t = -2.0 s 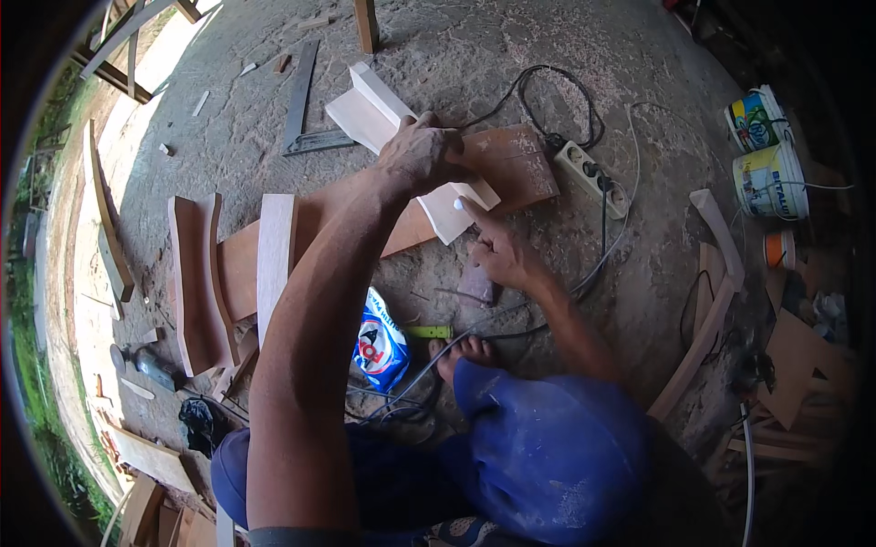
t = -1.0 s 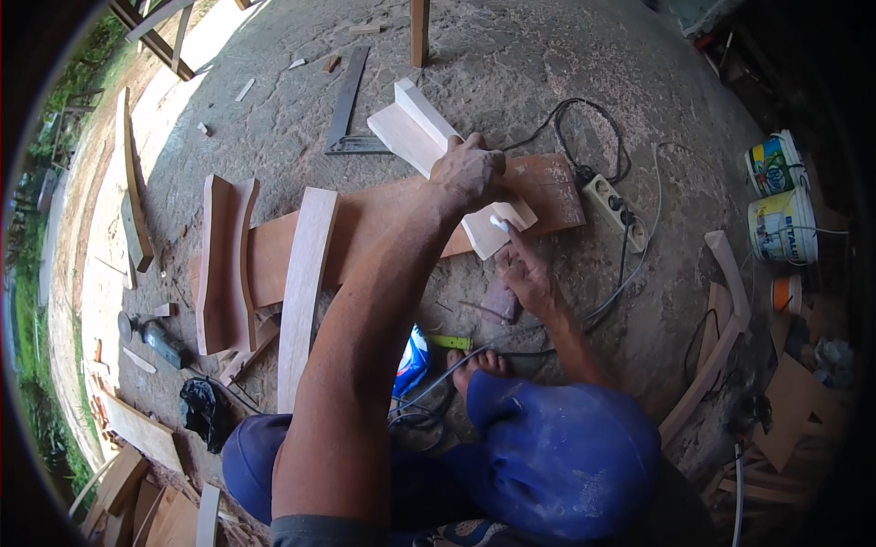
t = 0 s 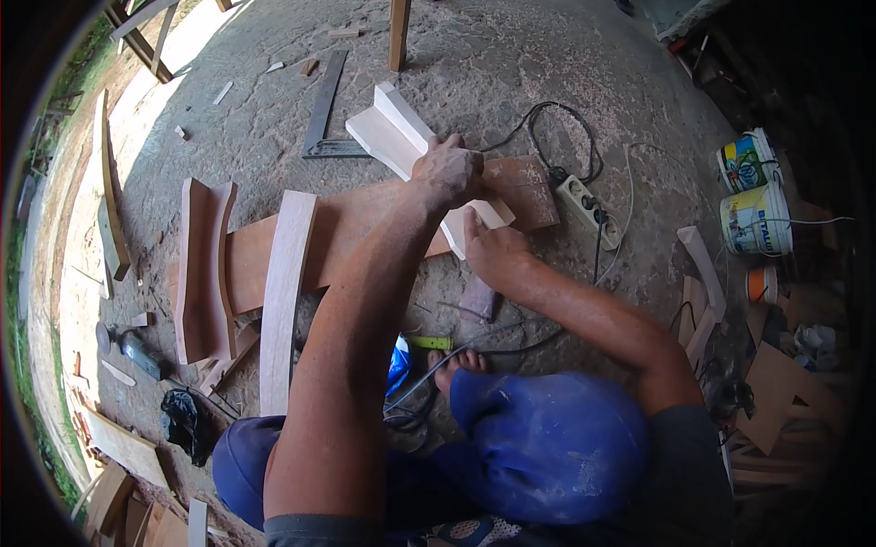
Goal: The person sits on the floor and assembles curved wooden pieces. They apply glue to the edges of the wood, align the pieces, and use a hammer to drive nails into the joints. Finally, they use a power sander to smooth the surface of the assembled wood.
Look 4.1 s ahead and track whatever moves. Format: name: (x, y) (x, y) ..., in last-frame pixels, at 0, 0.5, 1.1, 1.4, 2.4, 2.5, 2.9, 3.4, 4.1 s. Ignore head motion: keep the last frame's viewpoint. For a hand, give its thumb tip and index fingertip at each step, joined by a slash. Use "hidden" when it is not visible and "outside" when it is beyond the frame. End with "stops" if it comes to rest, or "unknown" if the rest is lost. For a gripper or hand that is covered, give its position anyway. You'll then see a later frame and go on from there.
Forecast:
pale L-shaped curved wooden assembly: (413, 157) (416, 159) (414, 167) (425, 176) (429, 130) (429, 118) (430, 110) (428, 119) (399, 131)
left hand: (489, 202)/(476, 174) (487, 197)/(476, 170) (466, 180)/(421, 158) (429, 202)/(419, 185) (417, 156)/(425, 142) (419, 151)/(425, 133) (419, 146)/(422, 112) (423, 125)/(425, 98) (376, 115)/(384, 96)
right hand: (480, 247)/(475, 208) (530, 302)/(525, 288) (567, 316)/(546, 279) (571, 316)/(543, 275) (581, 317)/(554, 272) (583, 319)/(558, 274) (602, 318)/(574, 269) (594, 313)/(570, 272) (600, 320)/(573, 273)

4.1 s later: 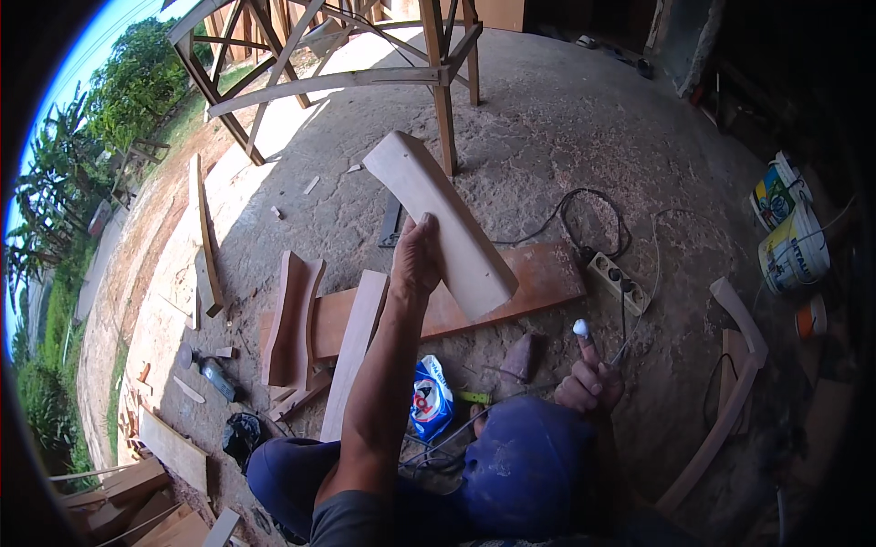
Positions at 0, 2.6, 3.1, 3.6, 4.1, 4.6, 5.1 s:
pale L-shaped curved wooden assembly: (446, 227) (363, 268) (433, 277) (475, 289) (476, 284) (480, 282) (485, 280)
left hand: (428, 216)/(436, 200) (392, 241)/(378, 227) (450, 238)/(437, 241) (482, 246)/(456, 249) (436, 280)/(442, 288) (471, 301)/(462, 313) (488, 309)/(483, 301)
right hand: (607, 364)/(580, 327) (586, 355)/(557, 323) (603, 357)/(578, 322) (609, 358)/(585, 323) (599, 357)/(573, 321) stops

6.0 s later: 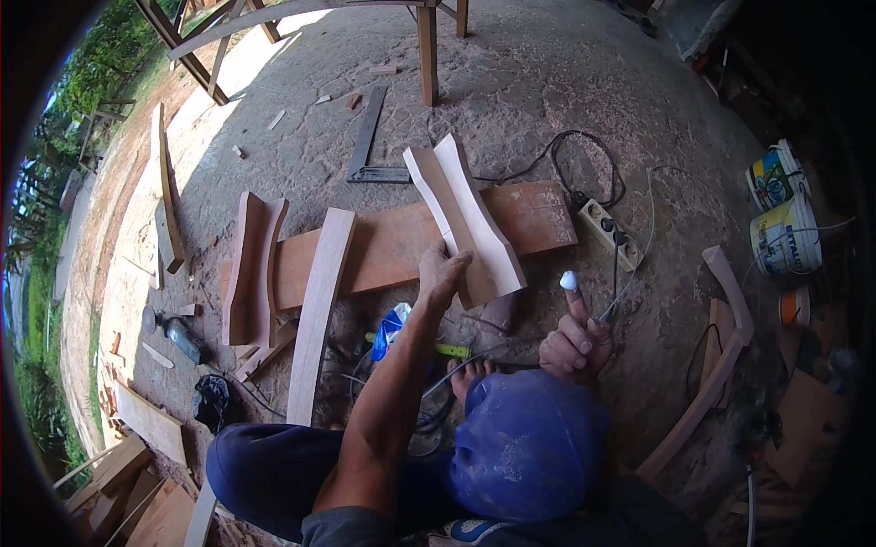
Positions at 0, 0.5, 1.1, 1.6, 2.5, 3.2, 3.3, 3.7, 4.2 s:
blue and white glue pouch: (390, 331) (390, 331) (390, 331) (402, 351) (386, 347) (386, 341) (383, 341) (388, 346) (391, 343)
left hand: (469, 253)/(467, 245) (467, 255)/(450, 254) (281, 244)/(276, 231) (409, 330)/(391, 314) (410, 345)/(406, 356) (404, 345)/(398, 338) (402, 341)/(395, 329) (411, 350)/(396, 318) (400, 348)/(388, 345)
right hand: (594, 319)/(565, 277) (587, 317)/(556, 275) (547, 295)/(505, 254) (433, 382)/(397, 367) (439, 342)/(407, 321) (427, 346)/(402, 321) (429, 345)/(400, 320) (423, 339)/(406, 304) (433, 344)/(404, 320)

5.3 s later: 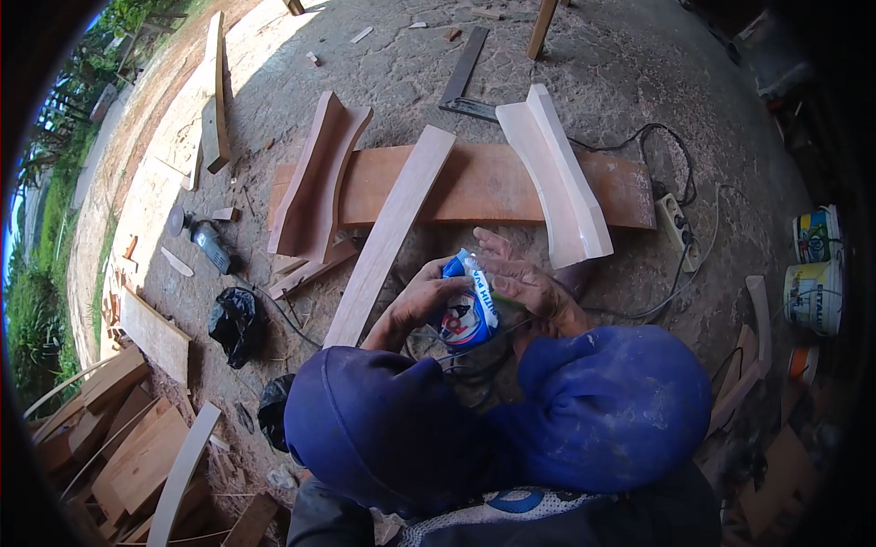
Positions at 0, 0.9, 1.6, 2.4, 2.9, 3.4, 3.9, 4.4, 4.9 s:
pale L-shaped curved wooden assembly: (557, 174) (557, 174) (557, 174) (559, 179) (542, 130) (469, 106) (482, 114) (488, 129) (574, 157)
left hand: (472, 280)/(480, 273) (455, 278)/(460, 261) (437, 272)/(428, 255) (457, 161)/(448, 152) (480, 68)/(476, 74) (472, 67)/(450, 79) (485, 70)/(459, 79) (486, 94)/(471, 95) (560, 137)/(554, 133)
right hand: (488, 292)/(472, 259) (635, 225)/(597, 200) (608, 250)/(621, 234) (556, 203)/(578, 154) (577, 210)/(628, 159) (587, 281)/(578, 241) (572, 276)/(563, 241) (577, 287)/(563, 250) (626, 223)/(633, 174)

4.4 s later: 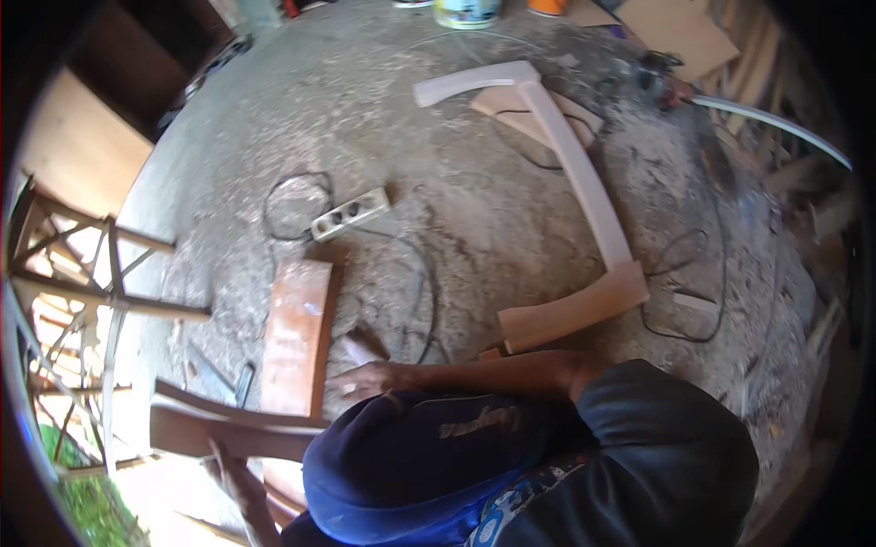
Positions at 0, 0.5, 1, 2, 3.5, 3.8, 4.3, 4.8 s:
pale L-shaped curved wooden assembly: (233, 429) (242, 402) (224, 395) (227, 447) (304, 382) (303, 379) (302, 377) (304, 365)
hammer with green handle: (366, 422) (366, 422) (366, 422) (361, 439) (261, 339) (263, 345) (261, 342) (259, 338)
left hand: (209, 434)/(214, 429) (225, 413)/(229, 400) (191, 402)/(202, 393) (192, 439)/(198, 435) (283, 371)/(278, 374) (286, 363)/(282, 372) (282, 361)/(279, 370) (284, 354)/(280, 362)
right hand: (346, 395)/(330, 380) (273, 384)/(250, 349) (261, 409)/(227, 365) (386, 413)/(376, 418) (319, 338)/(291, 315) (317, 344)/(290, 322) (314, 340)/(286, 321) (308, 338)/(284, 318)

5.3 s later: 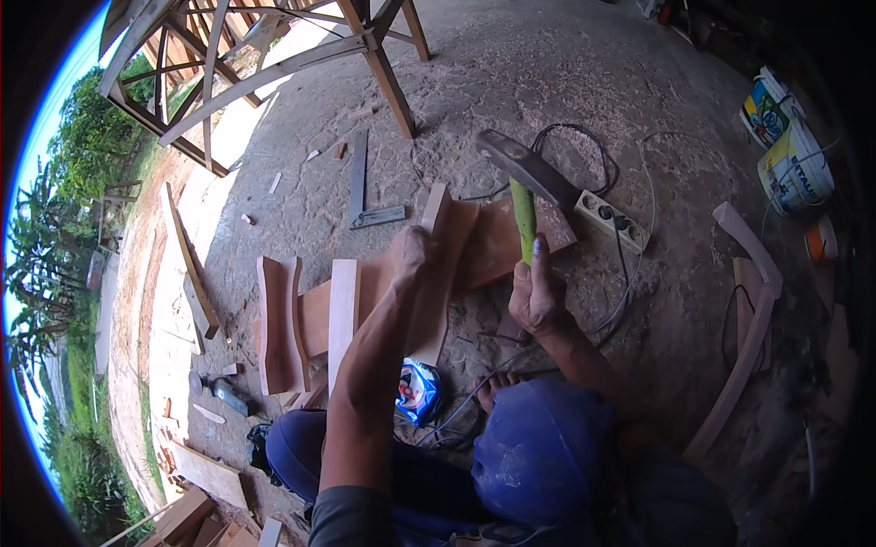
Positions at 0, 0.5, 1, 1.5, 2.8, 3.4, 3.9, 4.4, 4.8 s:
pale L-shaped curved wooden assembly: (435, 272) (432, 270) (442, 274) (432, 273) (438, 268) (439, 265) (443, 261) (450, 256) (444, 259)
hammer with green handle: (524, 212) (484, 231) (535, 204) (483, 214) (489, 241) (492, 214) (505, 201) (515, 199) (502, 212)
right hand: (511, 262)/(516, 222) (505, 271)/(505, 235) (517, 260)/(522, 218) (515, 266)/(513, 229) (514, 284)/(511, 248) (521, 267)/(519, 226) (528, 263)/(534, 223) (529, 262)/(538, 223) (525, 260)/(528, 223)

